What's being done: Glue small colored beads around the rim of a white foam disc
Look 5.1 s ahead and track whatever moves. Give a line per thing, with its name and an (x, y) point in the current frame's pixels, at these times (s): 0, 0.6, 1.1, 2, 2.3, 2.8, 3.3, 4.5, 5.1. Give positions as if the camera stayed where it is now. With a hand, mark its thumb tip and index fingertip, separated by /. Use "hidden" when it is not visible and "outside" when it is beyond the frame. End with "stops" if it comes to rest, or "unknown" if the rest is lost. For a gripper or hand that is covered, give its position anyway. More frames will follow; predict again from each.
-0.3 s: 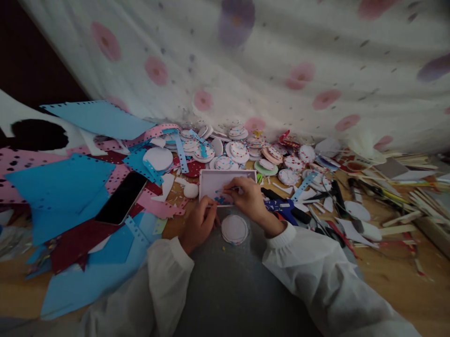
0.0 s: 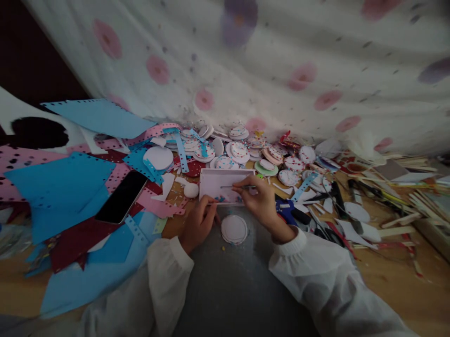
teal tweezers: (239, 187) (281, 222) (272, 228) (273, 228) (273, 228) (259, 232) (231, 243) (226, 248) (226, 248)
blue hot glue gun: (284, 206) (284, 206) (284, 206) (284, 206) (284, 206) (284, 206) (284, 206) (277, 214) (276, 214)
left hand: (216, 205)/(218, 208) (227, 220)/(232, 219) (234, 228)/(239, 227) (237, 226)/(240, 228) (238, 227)/(242, 229) (235, 225)/(240, 231) (233, 219)/(232, 236) (240, 225)/(231, 241) (239, 226)/(232, 242)
right hand: (234, 187)/(236, 188) (273, 220)/(278, 223) (264, 226)/(268, 228) (266, 226)/(273, 228) (265, 225)/(272, 228) (265, 241)/(262, 243) (279, 225)/(274, 221) (275, 223)/(283, 214) (274, 223)/(282, 215)

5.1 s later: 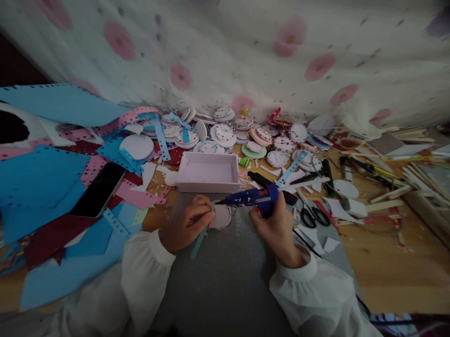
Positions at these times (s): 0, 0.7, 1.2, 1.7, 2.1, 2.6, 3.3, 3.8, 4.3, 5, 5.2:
teal tweezers: (201, 236) (200, 236) (201, 236) (230, 235) (270, 197) (246, 211) (244, 216) (244, 216) (243, 218) (243, 217) (256, 207)
blue hot glue gun: (255, 198) (263, 190) stops
left hand: (215, 213)/(209, 229) (213, 211)/(207, 228) (210, 208)/(210, 225) (216, 210)/(218, 226) (222, 232)/(226, 220) (222, 230)/(226, 216) stops
right hand: (255, 207)/(263, 198) (260, 200)/(269, 196) (213, 243)/(199, 246) (228, 226)/(224, 229) (258, 195)/(265, 199) (238, 213)/(246, 215) (238, 218)/(240, 219) (237, 218)/(242, 220) (237, 219)/(241, 221) (236, 219)/(242, 220) (245, 209)/(252, 211)

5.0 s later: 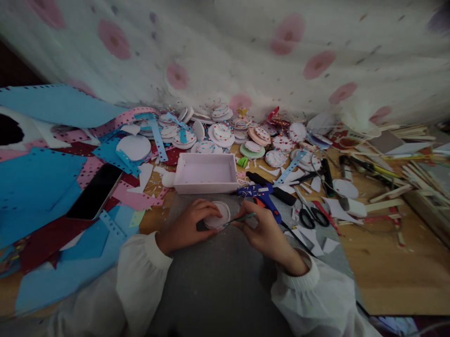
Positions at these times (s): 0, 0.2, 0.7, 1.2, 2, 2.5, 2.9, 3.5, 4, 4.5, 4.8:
teal tweezers: (240, 219) (253, 209) (268, 201) (234, 181) (258, 197) (246, 213) (245, 215) (244, 216) (246, 214) (222, 220) (213, 223)
left hand: (219, 231)/(224, 217) (217, 233)/(223, 216) (208, 214)/(206, 187) (208, 211)/(205, 197) (209, 212)/(216, 213) (213, 215)/(216, 219) (210, 214)/(214, 223) (210, 216)/(213, 224) (211, 216)/(215, 224) (214, 218)/(219, 225) (213, 211)/(214, 223)
right hand: (234, 221)/(239, 222) (242, 212)/(249, 213) (256, 203)/(265, 200) (225, 182)/(228, 182) (245, 195)/(251, 195) (235, 212)/(241, 213) (234, 215)/(239, 214) (234, 217)/(239, 216) (236, 214)/(242, 215) (229, 231)/(227, 237) (224, 233)/(216, 236)

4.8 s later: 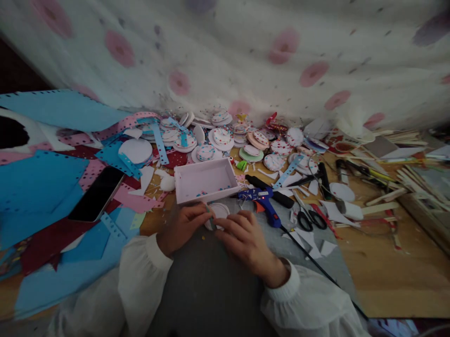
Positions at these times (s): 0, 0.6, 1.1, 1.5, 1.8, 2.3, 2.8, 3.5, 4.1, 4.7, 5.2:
teal tweezers: (213, 225) (208, 231) (204, 240) (205, 240) (205, 240) (205, 240) (206, 237) (234, 237) (248, 213) (242, 219) (242, 221)
blue hot glue gun: (261, 198) (262, 195) (252, 202) (251, 202) (252, 202) (262, 196) stops
left hand: (213, 213)/(213, 224) (211, 215)/(212, 229) (214, 219)/(212, 232) (214, 219)/(210, 235) (214, 220)/(210, 234) (214, 219)/(210, 235) (213, 218)/(211, 235) (216, 218)/(217, 229) (219, 235)/(207, 234) stops
right hand: (223, 234)/(216, 237) (262, 205)/(273, 201) (253, 211)/(265, 204) (254, 211)/(265, 204) (255, 212)/(265, 204) (260, 206)/(273, 199) (256, 203)/(263, 196) (232, 226)/(227, 230) (239, 216)/(244, 220) (235, 222)/(238, 226) (236, 223)/(237, 226)

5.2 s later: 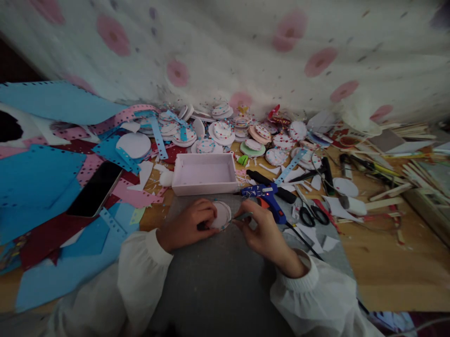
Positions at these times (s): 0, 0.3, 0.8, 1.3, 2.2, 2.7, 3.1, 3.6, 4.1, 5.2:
teal tweezers: (243, 216) (243, 214) (240, 218) (275, 198) (260, 201) (235, 190) (249, 189) (263, 197) (256, 202) (248, 207)
left hand: (220, 230)/(206, 229) (220, 231)/(206, 230) (220, 231)/(206, 230) (209, 227)/(218, 200) (199, 209)/(208, 202) (199, 207)/(209, 202) (200, 207)/(209, 193) (197, 211)/(214, 201) (206, 211)/(218, 211) (212, 207)/(215, 208)
right hand: (236, 219)/(237, 221) (238, 218)/(240, 220) (236, 220)/(237, 223) (261, 199)/(266, 200) (245, 197)/(247, 198) (231, 187)/(230, 190) (243, 188)/(246, 188) (251, 194)/(256, 195) (243, 200)/(248, 200) (238, 206)/(243, 206)

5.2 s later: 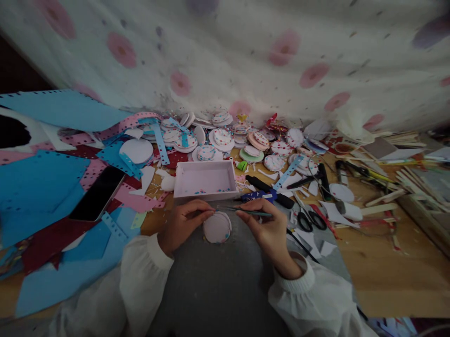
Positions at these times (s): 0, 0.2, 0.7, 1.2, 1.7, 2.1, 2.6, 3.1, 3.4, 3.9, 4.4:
white foam disc with beaded rim: (217, 227) (217, 227) (217, 227) (217, 227) (217, 227) (218, 229) (207, 243) stops
teal tweezers: (247, 212) (247, 211) (245, 214) (253, 207) (257, 206) (260, 210) (233, 217) (210, 236) (208, 238) (206, 239) (207, 242)
blue hot glue gun: (260, 197) (260, 197) (260, 197) (260, 197) (260, 197) (260, 197) (260, 197) (260, 197) (264, 201) (275, 203) (259, 208)
left hand: (213, 212)/(216, 213) (213, 212)/(212, 214) (213, 217)/(210, 218) (209, 209)/(213, 212) (209, 210)/(211, 204) (215, 228)/(225, 216) (204, 213)/(219, 222) (212, 218)/(213, 226) (214, 221)/(212, 232) (214, 223)/(211, 236) (216, 228)/(212, 240)
right hand: (238, 210)/(242, 211) (238, 210)/(243, 211) (234, 214)/(242, 215) (244, 206)/(250, 206) (245, 205)/(251, 206) (247, 207)/(252, 210) (238, 226)/(233, 231) (236, 226)/(223, 223) (257, 209)/(273, 206) (267, 210)/(277, 204) (257, 215)/(263, 205)

